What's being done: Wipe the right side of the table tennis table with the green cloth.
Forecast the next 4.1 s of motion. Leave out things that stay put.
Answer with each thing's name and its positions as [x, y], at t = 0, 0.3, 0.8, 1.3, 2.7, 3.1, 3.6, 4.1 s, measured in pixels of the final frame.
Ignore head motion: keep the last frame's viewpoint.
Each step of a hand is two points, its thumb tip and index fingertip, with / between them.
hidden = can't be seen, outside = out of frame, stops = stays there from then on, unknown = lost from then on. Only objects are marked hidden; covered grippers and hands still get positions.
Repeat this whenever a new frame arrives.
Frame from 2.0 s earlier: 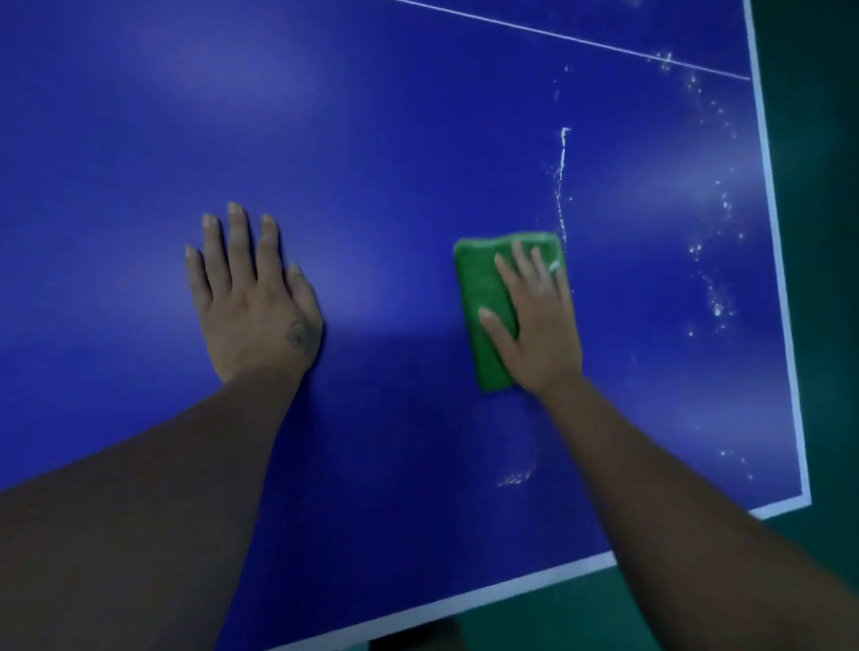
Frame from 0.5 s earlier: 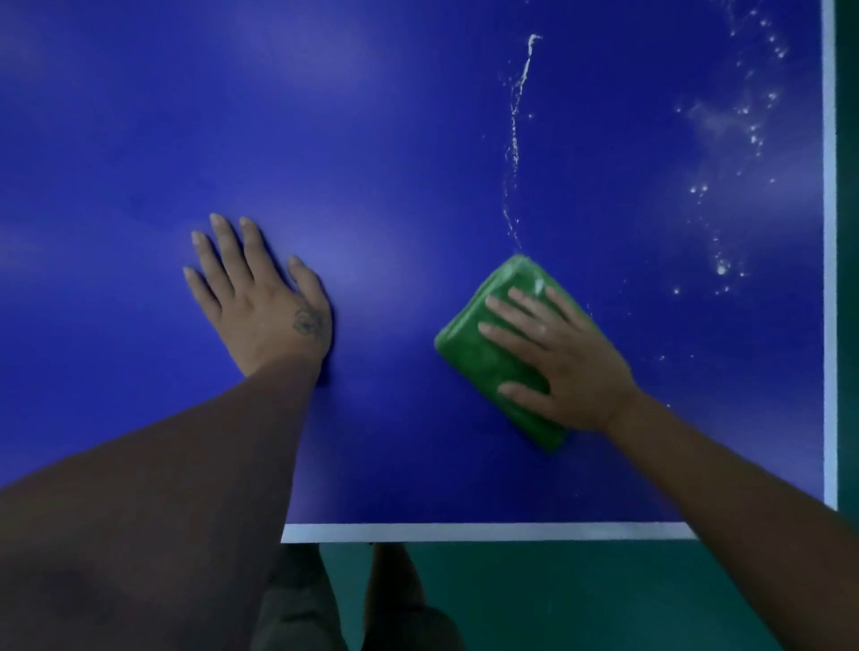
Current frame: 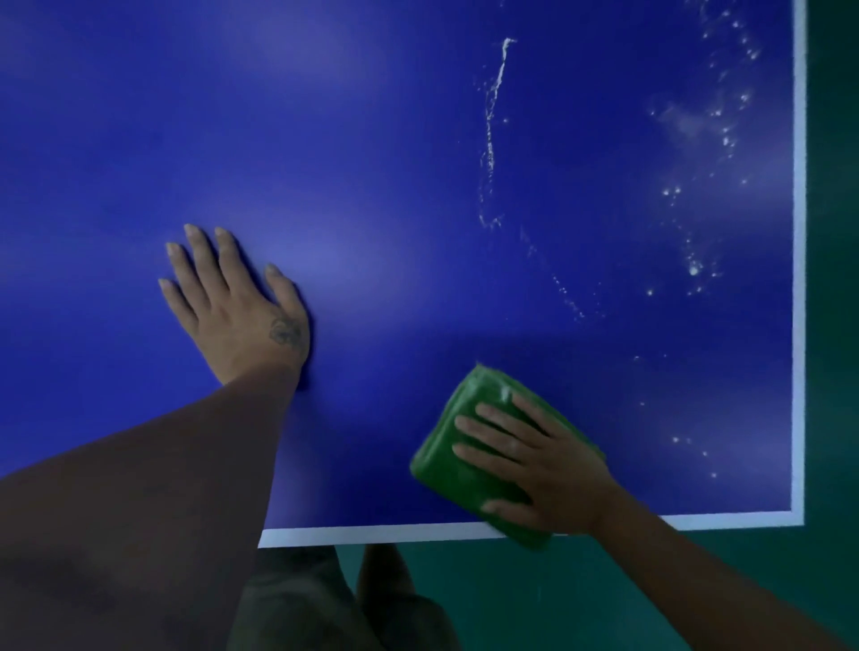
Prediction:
green cloth: [507, 455] [566, 355] [482, 420] [457, 221] [472, 121] [426, 197] [446, 55] [505, 0]
left hand: [262, 271]/[203, 235] [259, 269]/[201, 235] [259, 271]/[201, 235] [260, 270]/[203, 234] [259, 267]/[205, 234] [290, 159]/[253, 128] [320, 130]/[258, 102] [320, 128]/[256, 100]
right hand: [481, 493]/[460, 433] [537, 385]/[512, 332] [448, 448]/[435, 385] [418, 226]/[434, 167] [432, 116]/[469, 59] [384, 201]/[399, 136] [419, 65]/outside outside

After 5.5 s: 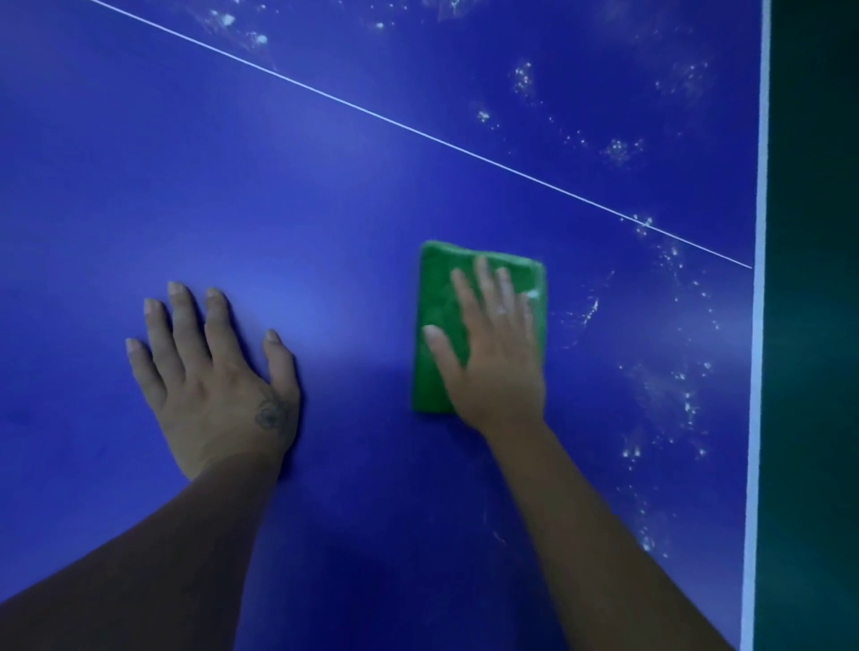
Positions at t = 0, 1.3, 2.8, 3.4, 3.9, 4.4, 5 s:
green cloth: [479, 330] [465, 474] [533, 631] outside outside outside outside
left hand: [258, 335]/[188, 294] [261, 342]/[192, 297] outside/[263, 588] outside/[265, 591] [342, 638]/[260, 593] [448, 630]/[391, 574] [446, 628]/[390, 573]
right hand: [437, 324]/[469, 270] [417, 466]/[453, 405] [487, 627]/[529, 561] outside outside outside outside

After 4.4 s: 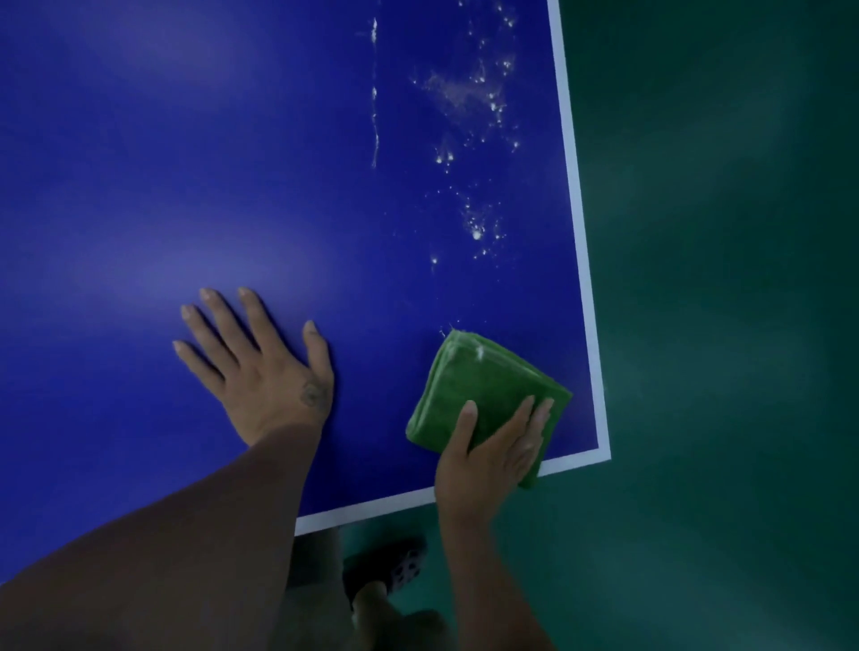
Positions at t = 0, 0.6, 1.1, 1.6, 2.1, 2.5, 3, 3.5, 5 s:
green cloth: [487, 405] [545, 425] [534, 418] [480, 304] [520, 394] [545, 300] [514, 336] [511, 329] [455, 307]
left hand: [300, 325]/[231, 295] [300, 327]/[230, 295] [300, 325]/[230, 295] [299, 325]/[227, 294] [300, 324]/[227, 295] [301, 325]/[230, 295] [301, 324]/[229, 294] [300, 323]/[231, 293] [274, 183]/[219, 154]
right hand: [473, 405]/[529, 397] [537, 395]/[592, 382] [521, 391]/[586, 374] [468, 273]/[536, 271] [507, 363]/[573, 350] [539, 271]/[600, 269] [499, 308]/[564, 296] [495, 313]/[540, 275] [435, 338]/[417, 285]

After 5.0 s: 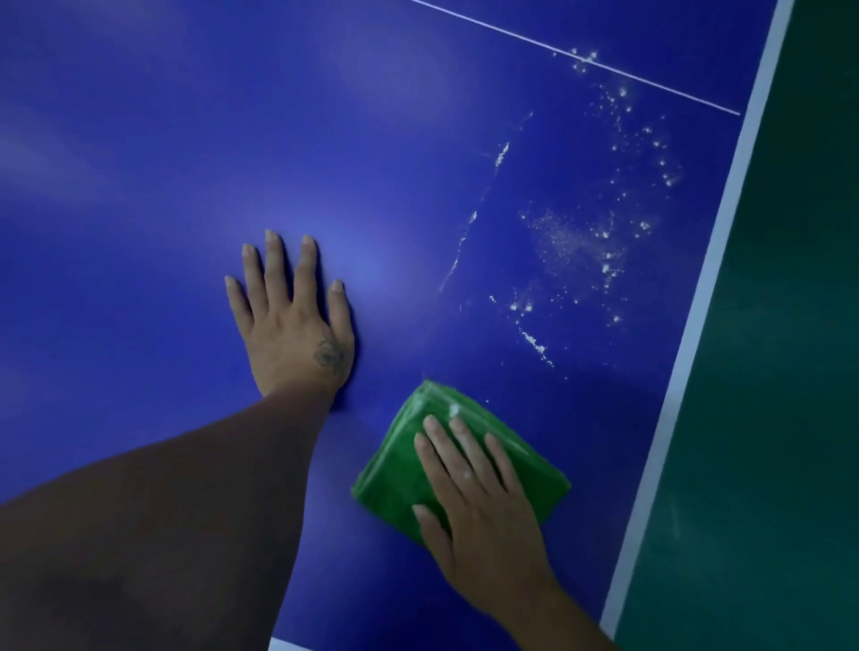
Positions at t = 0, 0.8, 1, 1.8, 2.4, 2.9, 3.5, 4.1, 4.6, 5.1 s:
green cloth: [459, 477] [458, 365] [434, 275] [404, 155] [485, 129] [572, 139] [540, 142] [531, 218] [483, 339] [520, 340]
right hand: [423, 498]/[429, 433] [417, 376]/[450, 310] [390, 277]/[438, 220] [353, 138]/[404, 88] [449, 90]/[511, 59] [536, 102]/[594, 70] [502, 106]/[560, 69] [490, 196]/[540, 149] [439, 328]/[480, 275] [475, 329]/[513, 277]

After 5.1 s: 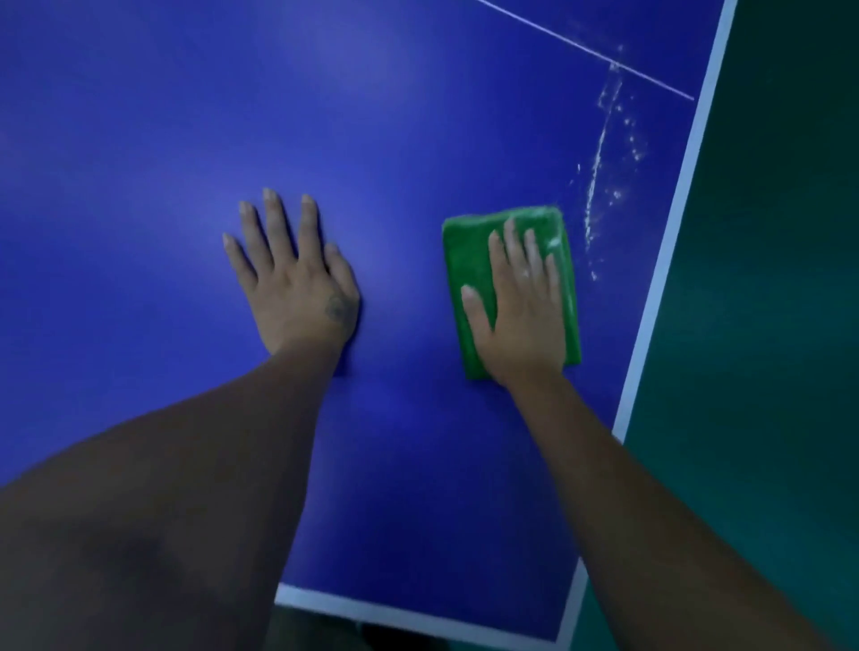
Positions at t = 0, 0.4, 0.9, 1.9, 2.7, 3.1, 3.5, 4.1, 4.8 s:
green cloth: [511, 291] [535, 384] [547, 454] [596, 382] [546, 299] [641, 315] [537, 264] [594, 283] [550, 273]
left hand: [326, 244]/[296, 197] [363, 373]/[327, 325] [372, 391]/[332, 344] [377, 393]/[338, 346] [423, 331]/[359, 321] stops
right hand: [471, 282]/[504, 234] [493, 387]/[508, 327] [504, 467]/[512, 403] [553, 383]/[567, 324] [508, 312]/[513, 250] [601, 325]/[611, 265] [504, 285]/[497, 222] [552, 290]/[572, 229] [504, 281]/[518, 216]

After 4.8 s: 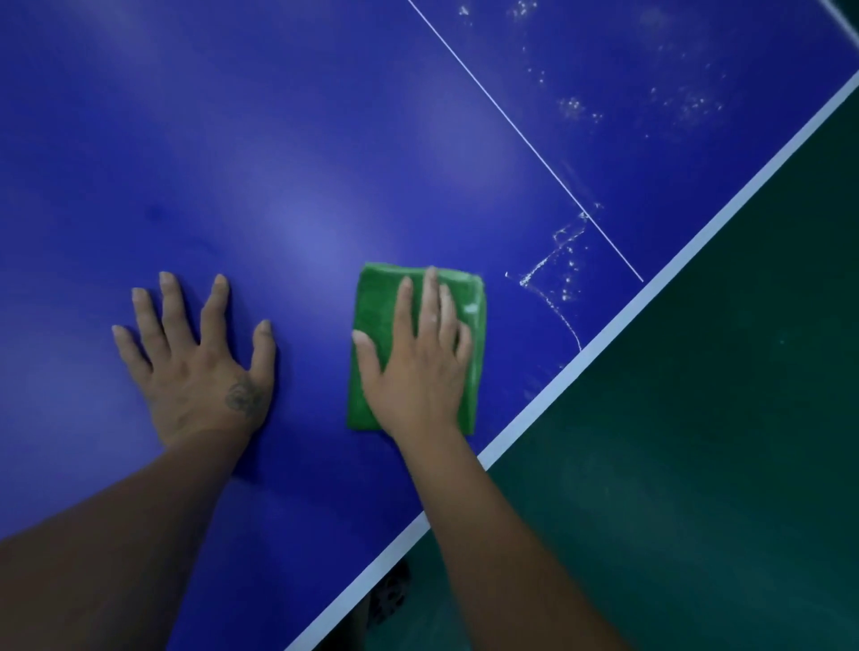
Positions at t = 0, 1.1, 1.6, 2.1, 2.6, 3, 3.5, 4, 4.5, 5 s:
green cloth: [417, 349] [494, 344] [485, 308] [585, 330] [566, 319] [558, 294] [609, 303] [554, 294] [569, 327] [591, 163]
left hand: [260, 324]/[206, 280] [259, 321]/[198, 278] [300, 309]/[258, 268] [440, 248]/[418, 199] [443, 245]/[417, 199] stops
right hand: [366, 328]/[417, 282] [460, 318]/[514, 285] [440, 285]/[487, 242] [560, 305]/[610, 285] [528, 296]/[571, 259] [519, 270]/[563, 236] [580, 282]/[624, 256] [508, 284]/[542, 237] [539, 314]/[543, 275] [556, 168]/[549, 122]

